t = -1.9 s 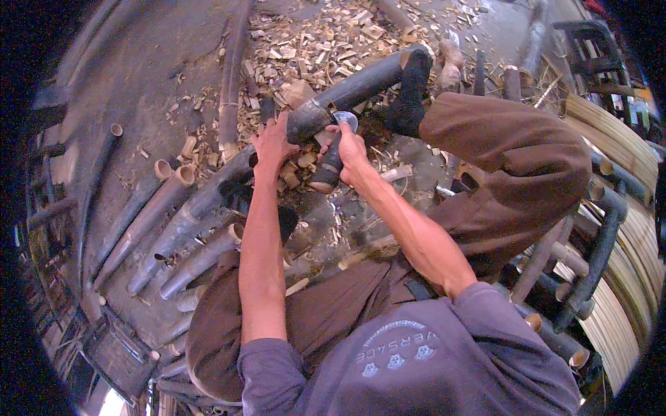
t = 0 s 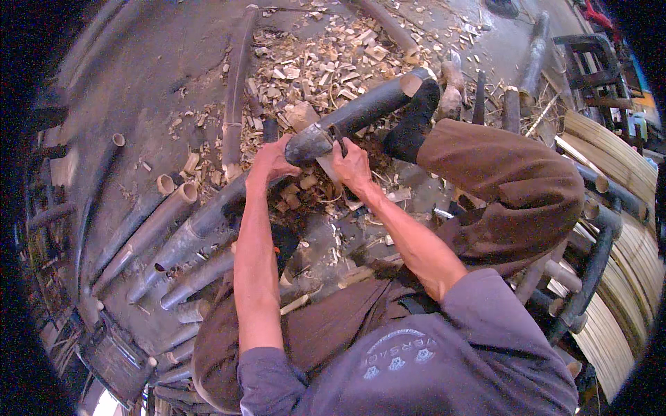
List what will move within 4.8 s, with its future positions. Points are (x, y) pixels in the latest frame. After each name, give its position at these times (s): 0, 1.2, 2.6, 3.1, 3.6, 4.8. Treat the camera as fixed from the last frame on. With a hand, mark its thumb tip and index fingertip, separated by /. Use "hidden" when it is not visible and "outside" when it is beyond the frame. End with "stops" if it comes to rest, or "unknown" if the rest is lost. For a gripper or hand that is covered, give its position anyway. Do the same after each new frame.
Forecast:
long dark bamboo pole with holes: (291, 154) (291, 151) (291, 157) (293, 156) (274, 163) (277, 160)
curved knife with thick black handle: (342, 151) (326, 170) (363, 166) (355, 152) (359, 180) (356, 183)
left hand: (295, 173)/(291, 138) (297, 171)/(286, 136) (297, 175)/(289, 139) (299, 175)/(290, 140) (278, 185)/(261, 146) (265, 194)/(247, 164)
right hand: (335, 144)/(340, 142) (327, 141)/(324, 148) (349, 135)/(349, 141) (347, 153)/(353, 152) (346, 193)/(364, 173) (343, 195)/(360, 180)

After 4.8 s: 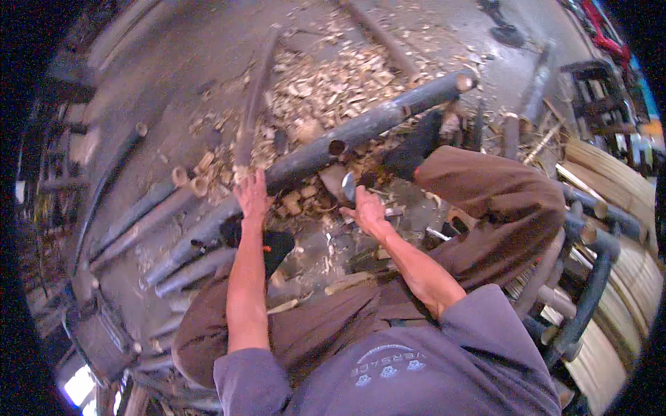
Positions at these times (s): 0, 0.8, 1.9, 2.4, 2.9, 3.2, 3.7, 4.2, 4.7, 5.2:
long dark bamboo pole with holes: (286, 171) (291, 171) (315, 155) (312, 161) stops
curved knife with thick black handle: (356, 198) hidden (511, 139) (319, 43) (255, 62) (360, 95) (376, 144) (373, 140) (360, 130) (363, 131)
curved wooden club mallet: (451, 125) (451, 125) (451, 125) (451, 125) (437, 129) (531, 127) (596, 102) (559, 96) (383, 105) (397, 86)
left hand: (271, 199)/(258, 170) (269, 202)/(258, 172) (317, 176)/(302, 146) (330, 47)/(297, 27) (269, 53)/(263, 57) (383, 101)/(359, 85) (394, 153)/(376, 138) (390, 147)/(372, 128) (370, 124)/(352, 113) (376, 132)/(354, 122)
right hand: (342, 207)/(360, 196) (438, 139)/(460, 147) (515, 117)/(505, 119) (358, 46)/(336, 60) (431, 171)/(450, 161) (537, 166)/(543, 167) (594, 184)/(557, 166) (539, 181)/(524, 172) (401, 140)/(417, 107) (412, 129)/(420, 114)

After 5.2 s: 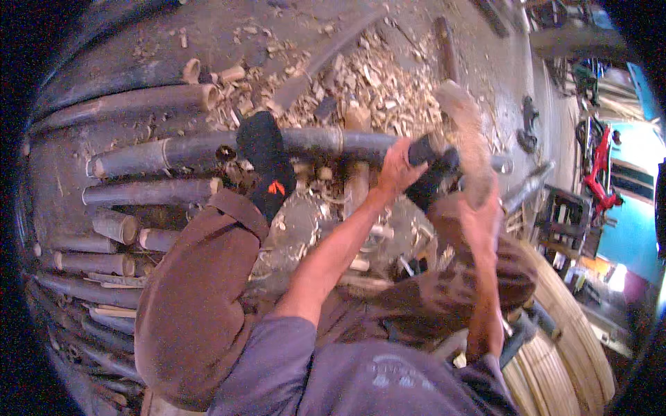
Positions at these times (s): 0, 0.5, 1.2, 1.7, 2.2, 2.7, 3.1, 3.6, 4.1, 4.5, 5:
curved knife with thick black handle: (414, 153) (410, 150) (411, 175) (413, 155) (411, 158) (409, 148) (409, 149) (408, 162) (366, 106) (421, 171) (419, 169)
curved wooden club mallet: (471, 144) (457, 151) (500, 182) (524, 178) (473, 143) (476, 132) (450, 147) (487, 179) (480, 187) (478, 185) (475, 182)
left hand: (423, 162)/(413, 142) (423, 157)/(410, 139) (416, 189)/(418, 167) (423, 170)/(417, 146) (423, 166)/(414, 141) (418, 157)/(406, 136) (418, 160)/(405, 141) (421, 159)/(408, 141) (408, 114)/(399, 111) (424, 186)/(426, 158) (420, 184)/(423, 158)
right hand: (469, 184)/(478, 177) (440, 199)/(475, 177) (473, 221)/(493, 212) (500, 222)/(521, 217) (477, 188)/(502, 173) (476, 185)/(504, 166) (446, 192)/(484, 165) (464, 221)/(488, 207) (459, 225)/(477, 214) (455, 223)/(475, 211) (452, 222)/(474, 210)

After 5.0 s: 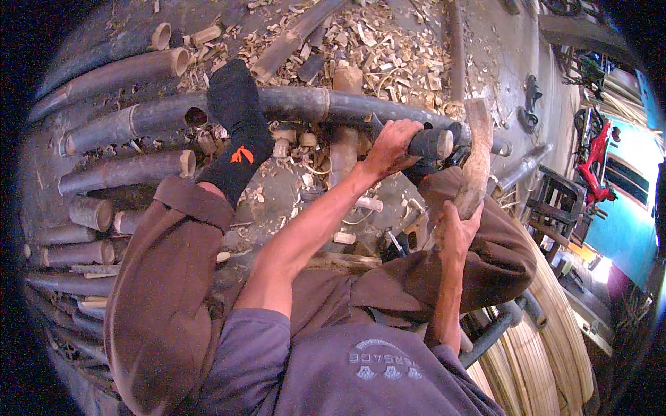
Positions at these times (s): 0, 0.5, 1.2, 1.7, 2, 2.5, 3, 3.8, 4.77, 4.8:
long dark bamboo pole with holes: (314, 104) (314, 104) (314, 104) (314, 104) (314, 104) (314, 104) (314, 104) (314, 104) (309, 91) (308, 90)
curved knife with thick black handle: (416, 141) (409, 126) (378, 82) (451, 158) (421, 123) (420, 103) (408, 98) (447, 169) (437, 161) (434, 163)
curved wooden club mallet: (477, 161) (460, 140) (596, 81) (540, 134) (543, 164) (516, 124) (452, 91) (486, 170) (474, 188) (474, 188)
left hand: (416, 158)/(421, 129) (418, 147)/(413, 111) (398, 93)/(388, 75) (451, 162)/(451, 131) (430, 133)/(422, 112) (416, 107)/(404, 89) (414, 107)/(398, 89) (444, 187)/(453, 164) (303, 116)/(320, 80) (303, 115)/(320, 80)
right hand: (449, 202)/(473, 191) (457, 195)/(476, 183) (507, 96)/(541, 87) (510, 189)/(541, 177) (515, 205)/(541, 197) (458, 158)/(484, 141) (505, 109)/(515, 97) (473, 177)/(477, 185) (442, 160)/(435, 142) (442, 161)/(434, 142)

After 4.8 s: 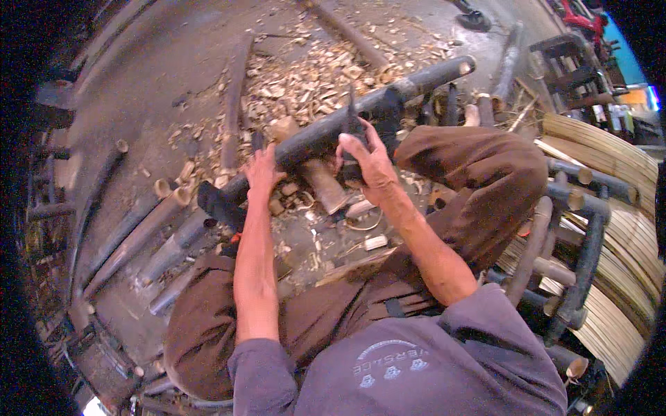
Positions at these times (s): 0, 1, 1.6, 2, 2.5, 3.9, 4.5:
long dark bamboo pole with holes: (286, 153) (284, 161) (281, 167) (284, 163) (286, 163) (284, 168) (279, 163)
curved knife with thick black handle: (353, 140) (308, 195) (297, 193) (310, 177) (330, 157) (311, 188) (294, 183)
left hand: (281, 176)/(271, 146) (307, 161)/(282, 147) (285, 175)/(278, 148) (284, 172)/(275, 149) (291, 174)/(278, 155) stops
right hand: (346, 136)/(346, 125) (316, 165)/(305, 171) (306, 162)/(297, 168) (301, 169)/(308, 171) (319, 151)/(324, 155) (316, 156)/(307, 169) (306, 149)/(298, 163)

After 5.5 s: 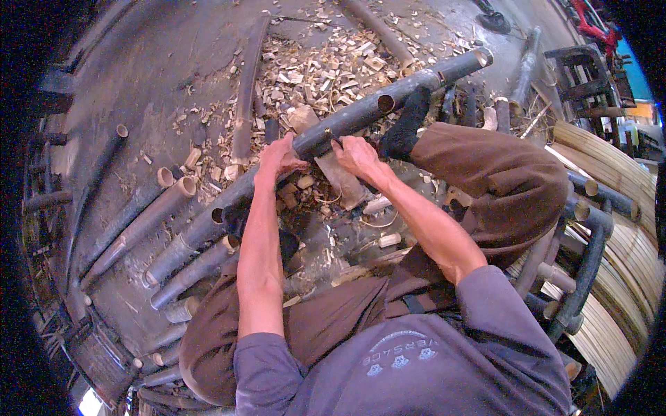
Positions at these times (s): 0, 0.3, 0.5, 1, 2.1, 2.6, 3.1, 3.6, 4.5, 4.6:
curved knife with thick black handle: (340, 147) (336, 152) (335, 151) (344, 148) (351, 157) (335, 146) (343, 145) (341, 146) (346, 182) (344, 183)
left hand: (305, 167)/(288, 143) (308, 169)/(291, 145) (305, 168)/(289, 144) (305, 166)/(291, 143) (305, 169)/(293, 143) (308, 171)/(294, 145) (308, 167)/(292, 143) (307, 169)/(293, 145) (266, 193)/(250, 165) (277, 181)/(263, 153)
right hand: (334, 143)/(342, 147) (331, 154)/(340, 154) (328, 151)/(338, 150) (337, 146)/(343, 153) (343, 130)/(345, 146) (331, 144)/(341, 150) (339, 147)/(350, 158) (333, 145)/(343, 157) (335, 201)/(352, 182) (337, 201)/(353, 183)

